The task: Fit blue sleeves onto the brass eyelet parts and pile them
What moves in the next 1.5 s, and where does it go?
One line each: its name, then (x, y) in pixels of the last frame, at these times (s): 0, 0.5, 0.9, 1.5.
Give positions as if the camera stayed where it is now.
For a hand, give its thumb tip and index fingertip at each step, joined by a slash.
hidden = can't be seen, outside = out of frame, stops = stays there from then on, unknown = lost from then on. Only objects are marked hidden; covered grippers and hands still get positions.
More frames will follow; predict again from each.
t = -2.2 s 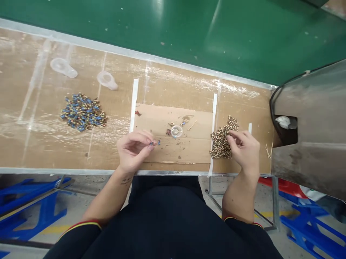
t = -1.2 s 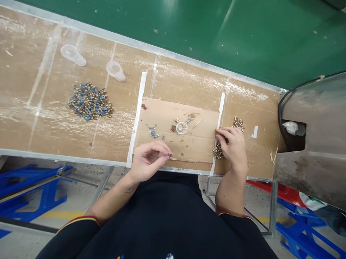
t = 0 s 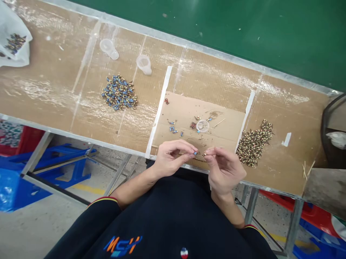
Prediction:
brass eyelet part: (204, 155) (198, 155) stops
right hand: (205, 153)/(213, 149) (200, 153)/(212, 146) (199, 155)/(210, 153) (200, 155)/(197, 152)

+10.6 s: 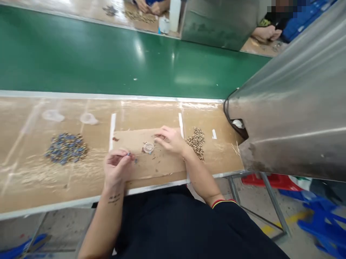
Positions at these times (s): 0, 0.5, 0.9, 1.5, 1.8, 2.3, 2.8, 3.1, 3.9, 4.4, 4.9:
blue sleeve piece: (128, 153) (132, 151) (134, 151) (133, 150) (134, 150) (137, 150) (143, 153) (143, 153) (144, 154) (144, 154) (138, 153)
left hand: (131, 158)/(125, 157) (134, 151)/(129, 155) (136, 151)/(134, 153) (134, 150)/(133, 153) (135, 150)/(134, 153) (138, 151)/(137, 153) (143, 153)/(143, 156) (143, 153)/(144, 157) (145, 154)/(145, 157) (145, 154)/(145, 157) (138, 154)/(136, 157)
right hand: (153, 139)/(153, 137) (157, 147)/(157, 145) (155, 147)/(154, 150) (155, 149)/(152, 149) (154, 148)/(151, 148) (151, 148)/(148, 150) (157, 140)/(158, 143) (154, 145)/(156, 148) (150, 147)/(153, 151) (150, 147)/(153, 151) (151, 147)/(151, 149)

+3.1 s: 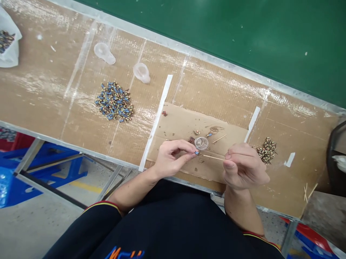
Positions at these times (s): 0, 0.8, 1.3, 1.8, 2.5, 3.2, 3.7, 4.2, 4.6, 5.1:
blue sleeve piece: (197, 153) (198, 154) (198, 154) (191, 150) (196, 152) (190, 147) (193, 151) (196, 153) (200, 167) (200, 169)
wooden toothpick: (214, 158) (210, 158) (209, 158) (202, 145) (214, 155) hidden hidden hidden hidden hidden
brass eyelet part: hidden hidden hidden hidden hidden hidden hidden (248, 161) (208, 168) (205, 170)
left hand: (197, 153)/(195, 157) (199, 155)/(197, 158) (198, 155)/(198, 158) (193, 153)/(186, 152) (198, 154)/(194, 156) (193, 149)/(190, 149) (195, 153)/(194, 154) (196, 155)/(195, 156) (201, 170)/(199, 169) (200, 170)/(199, 170)
right hand: (224, 158)/(222, 160) (218, 158)/(217, 162) (217, 158)/(216, 162) (204, 143)/(204, 146) (221, 156)/(221, 159) (258, 146)/(257, 139) (246, 153)/(244, 148) (243, 158)/(246, 161) (206, 168)/(212, 170) (203, 169)/(208, 170)

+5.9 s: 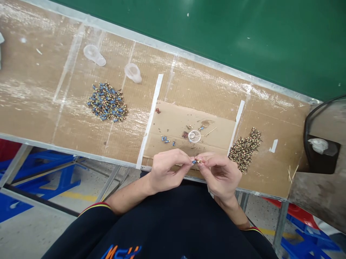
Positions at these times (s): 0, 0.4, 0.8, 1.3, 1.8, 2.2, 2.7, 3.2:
left hand: (194, 162)/(193, 167) (196, 163)/(195, 165) (195, 164)/(192, 165) (193, 162)/(191, 163) (196, 168)/(194, 159) (193, 165)/(195, 164) (195, 165)/(193, 167) (193, 172)/(194, 153)
right hand: (197, 163)/(201, 168) (199, 161)/(203, 161) (197, 162)/(199, 165) (196, 161)/(200, 157) (197, 160)/(193, 156) (195, 163)/(191, 162) (193, 163)/(192, 167) (200, 161)/(196, 160)

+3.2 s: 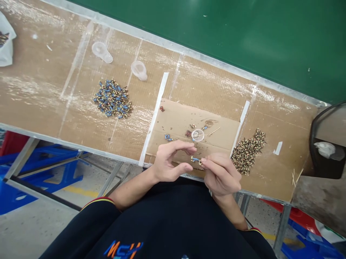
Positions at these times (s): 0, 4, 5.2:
blue sleeve piece: hidden (171, 144) (185, 153)
left hand: (197, 171)/(197, 152) (176, 146)/(170, 145) (186, 152)/(186, 157)
right hand: (204, 160)/(200, 158) (217, 145)/(218, 141) (215, 141)/(215, 147)

